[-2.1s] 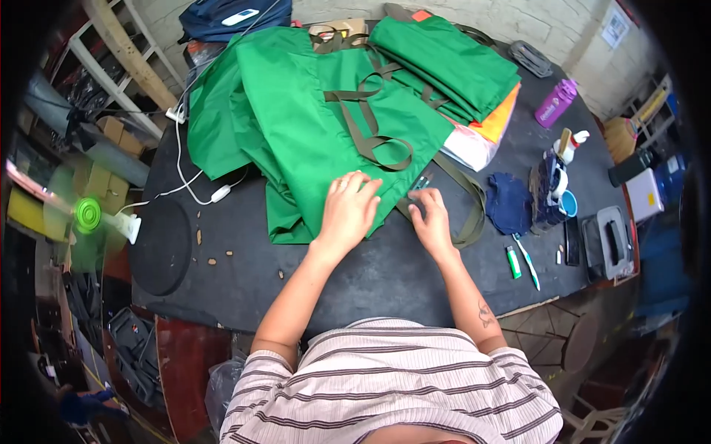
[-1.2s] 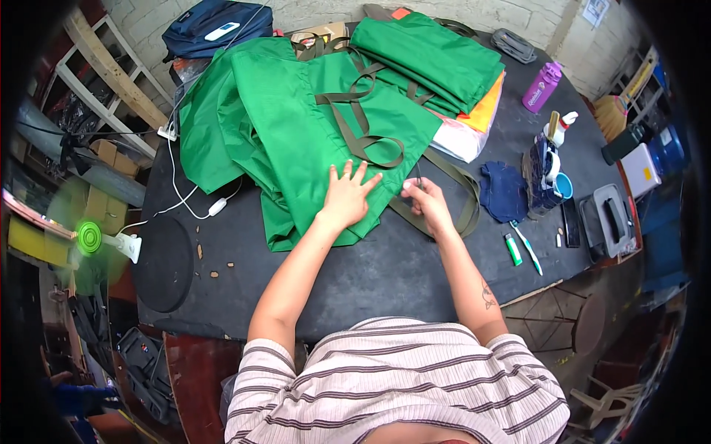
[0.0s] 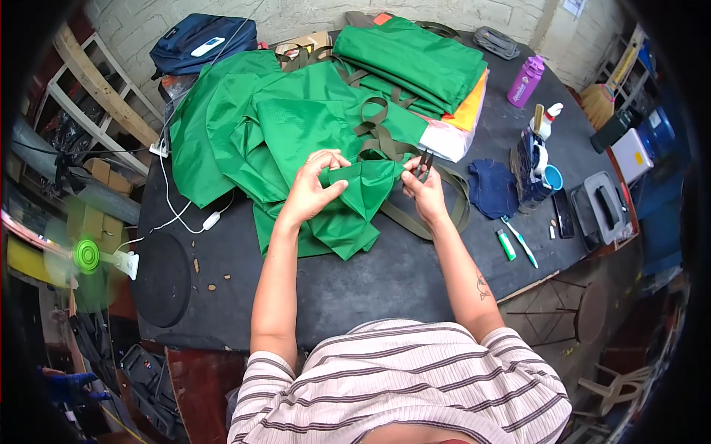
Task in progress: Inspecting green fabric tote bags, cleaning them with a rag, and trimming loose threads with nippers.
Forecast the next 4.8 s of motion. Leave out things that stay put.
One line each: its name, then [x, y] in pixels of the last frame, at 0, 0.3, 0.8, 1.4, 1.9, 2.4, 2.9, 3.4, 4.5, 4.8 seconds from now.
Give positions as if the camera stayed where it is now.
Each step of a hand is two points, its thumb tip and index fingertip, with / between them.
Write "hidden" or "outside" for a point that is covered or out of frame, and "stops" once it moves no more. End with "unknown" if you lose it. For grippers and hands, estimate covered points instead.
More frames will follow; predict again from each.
green tote bag with olive straps: [320, 155] [326, 160] [334, 164] [337, 167] [338, 167] [337, 166] [337, 165] [337, 165] [348, 167] [348, 168]
small thread nippers: [424, 165] [416, 182] [430, 194] [419, 229] [418, 226] [417, 226] [425, 222] [419, 220] [461, 208] [461, 209]
left hand: [347, 187]/[334, 173] [355, 195]/[344, 184] [392, 235]/[395, 218] [398, 227]/[397, 207] [398, 225]/[396, 205] [399, 224]/[397, 203] [400, 223]/[402, 201] [402, 223]/[404, 199] [406, 227]/[411, 207] [406, 229]/[414, 210]
right hand: [402, 175]/[405, 170] [389, 192]/[400, 182] [416, 197]/[424, 185] [413, 236]/[421, 223] [412, 230]/[420, 220] [412, 230]/[418, 220] [421, 225]/[429, 218] [421, 226]/[427, 218] [449, 208]/[453, 205] [451, 209]/[457, 206]

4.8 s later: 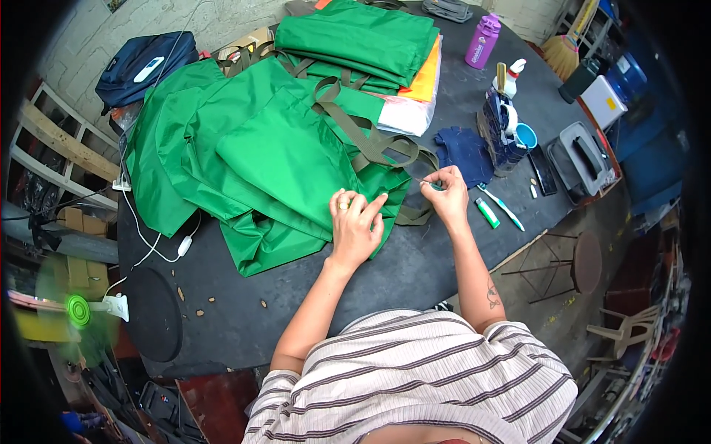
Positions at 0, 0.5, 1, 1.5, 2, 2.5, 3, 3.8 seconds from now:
small thread nippers: [433, 185] [442, 191] [458, 216] stops
green lighter: [488, 213] [488, 213] [484, 207] [423, 215] [420, 212] [419, 213] [414, 211] [422, 211]
left hand: [378, 216]/[383, 196] [387, 222]/[396, 207] [400, 214]/[410, 197] [398, 213]/[416, 177] [402, 212]/[416, 184] [409, 204]/[411, 200] [405, 205]/[406, 202] [391, 195]/[406, 187]
right hand: [423, 187]/[429, 182] [429, 189]/[434, 187] [480, 209]/[494, 199] [412, 218]/[425, 210] [411, 215]/[423, 207] [430, 193]/[412, 203] [423, 196]/[405, 205] [413, 209]/[424, 204]

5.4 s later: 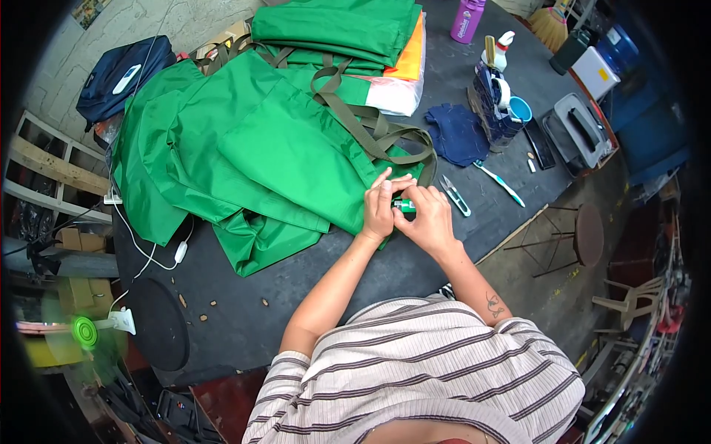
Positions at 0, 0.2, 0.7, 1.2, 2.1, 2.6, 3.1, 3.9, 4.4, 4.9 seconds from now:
green tote bag with olive straps: [306, 159] [305, 159] [307, 159] [307, 159] [310, 156] [309, 156] [308, 156] [320, 169] stops
green lighter: [404, 206] [406, 208] [405, 207] [405, 208] [424, 203] [428, 198] [434, 184] [390, 172] [372, 186] [410, 159]
left hand: [387, 182]/[413, 186] [390, 183]/[413, 189] [386, 185]/[413, 187] [386, 187]/[412, 187] [405, 176]/[422, 177] [403, 175]/[420, 177] [402, 175]/[413, 163] [363, 211]/[355, 193] [355, 199]/[339, 196] [238, 195]/[241, 200]
right hand: [399, 211]/[407, 201] [401, 213]/[408, 202] [399, 211]/[408, 202] [400, 212]/[408, 203] [413, 205]/[423, 198] [414, 198]/[429, 194] [423, 182]/[434, 179] [381, 186]/[384, 165] [360, 192]/[368, 192] [401, 164]/[412, 151]

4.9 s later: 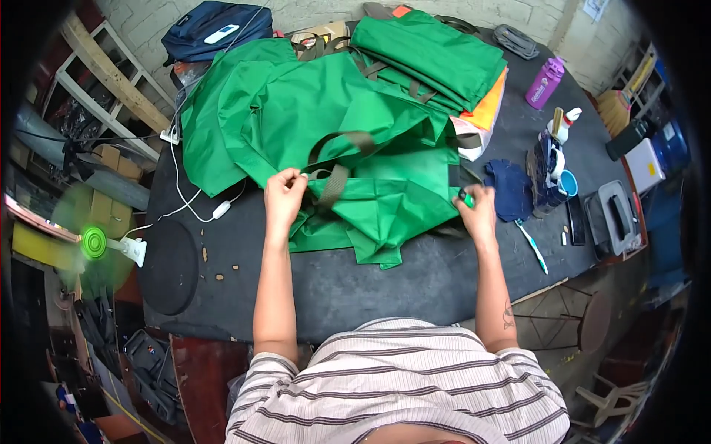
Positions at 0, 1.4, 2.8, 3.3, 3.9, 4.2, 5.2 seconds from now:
green tote bag with olive straps: [383, 178] [375, 207] [378, 211] [376, 211] [376, 210] [374, 211] [376, 222]
small thread nippers: [499, 246] [499, 246] [495, 239] [437, 189] [411, 175] [425, 161] [428, 168]
green lighter: [467, 199] [444, 197] [513, 231] stops
left hand: [303, 176]/[303, 182] [390, 196]/[394, 175] [401, 190]/[402, 177] [389, 174]/[390, 172] [392, 174]/[390, 171] [385, 173]/[383, 168] [405, 160]/[406, 159]
right hand: [455, 202]/[468, 193] [441, 184]/[437, 183] [492, 248]/[502, 241] [430, 196]/[437, 180] [411, 183]/[412, 172] [418, 171]/[427, 161] [430, 178]/[433, 162]

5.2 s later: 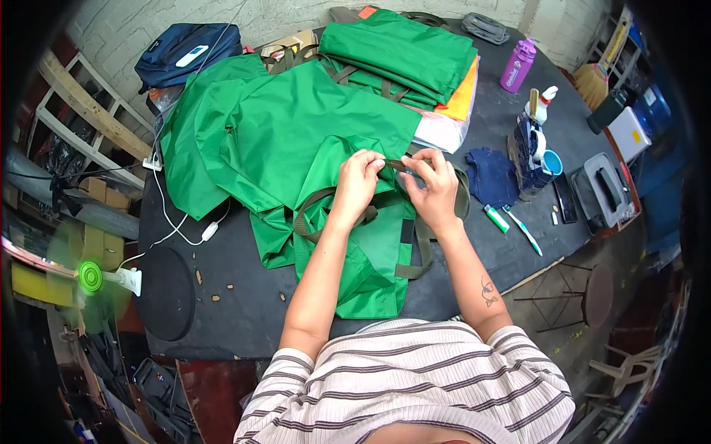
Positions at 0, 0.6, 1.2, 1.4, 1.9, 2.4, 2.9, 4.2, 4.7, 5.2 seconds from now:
green tote bag with olive straps: [359, 228] [358, 227] [357, 228] [357, 228] [361, 233] [359, 211] [338, 114] [369, 201] [362, 196] [360, 187]
small thread nippers: [402, 168] [403, 166] [445, 191] [454, 197] [472, 209] [484, 224] stops
dark blue rag: [492, 178] [492, 178] [492, 178] [492, 178] [492, 178] [492, 178] hidden [496, 169] [361, 144] [352, 129]
left hand: [380, 162]/[382, 161] [380, 164]/[383, 163] [377, 172]/[386, 171] [378, 171]/[386, 172] [380, 182]/[374, 148] [323, 83]/[330, 84] [247, 216]/[243, 202] [280, 168]/[262, 149] [297, 179]/[278, 161] [298, 181]/[281, 162]
right hand: [407, 177]/[408, 161] [406, 173]/[408, 161] [397, 188]/[395, 177] [398, 188]/[396, 177] [467, 213]/[477, 205] [404, 211]/[416, 180] [436, 149]/[424, 139] [492, 164]/[494, 160] [346, 166]/[341, 139] [333, 140]/[334, 125]

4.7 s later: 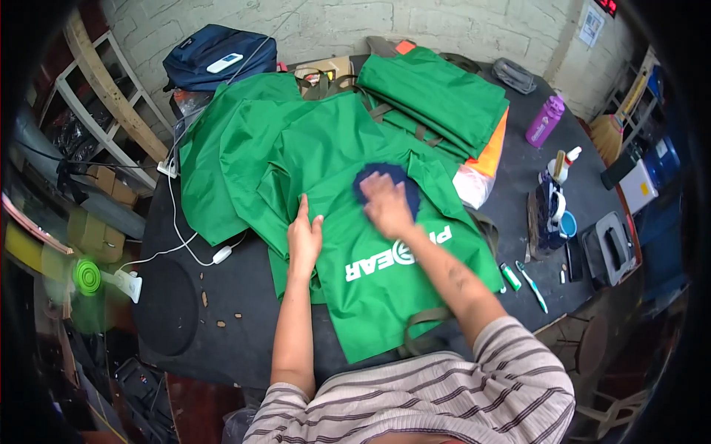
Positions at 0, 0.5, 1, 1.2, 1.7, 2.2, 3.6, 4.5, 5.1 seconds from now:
green tote bag with olive straps: [383, 244] [382, 235] [394, 254] [392, 255] [369, 203] [385, 143] [394, 50] [417, 153] [396, 224]
dark blue rag: [387, 189] [379, 172] [475, 224] [502, 214] [512, 227] stops
left hand: [319, 218]/[301, 197] [320, 220]/[304, 198] [317, 211]/[310, 189] [313, 194]/[296, 175] [245, 130]/[234, 105] [218, 54]/[254, 67] [211, 61]/[224, 33] [179, 217]/[144, 150] [287, 275]/[285, 266]
right hand: [368, 209]/[367, 180] [358, 180]/[361, 164] [488, 226]/[489, 218] [507, 198]/[517, 187] [467, 96]/[472, 92] [512, 60]/[509, 61] [529, 35]/[531, 36] [585, 157]/[582, 156] [487, 260]/[490, 249]

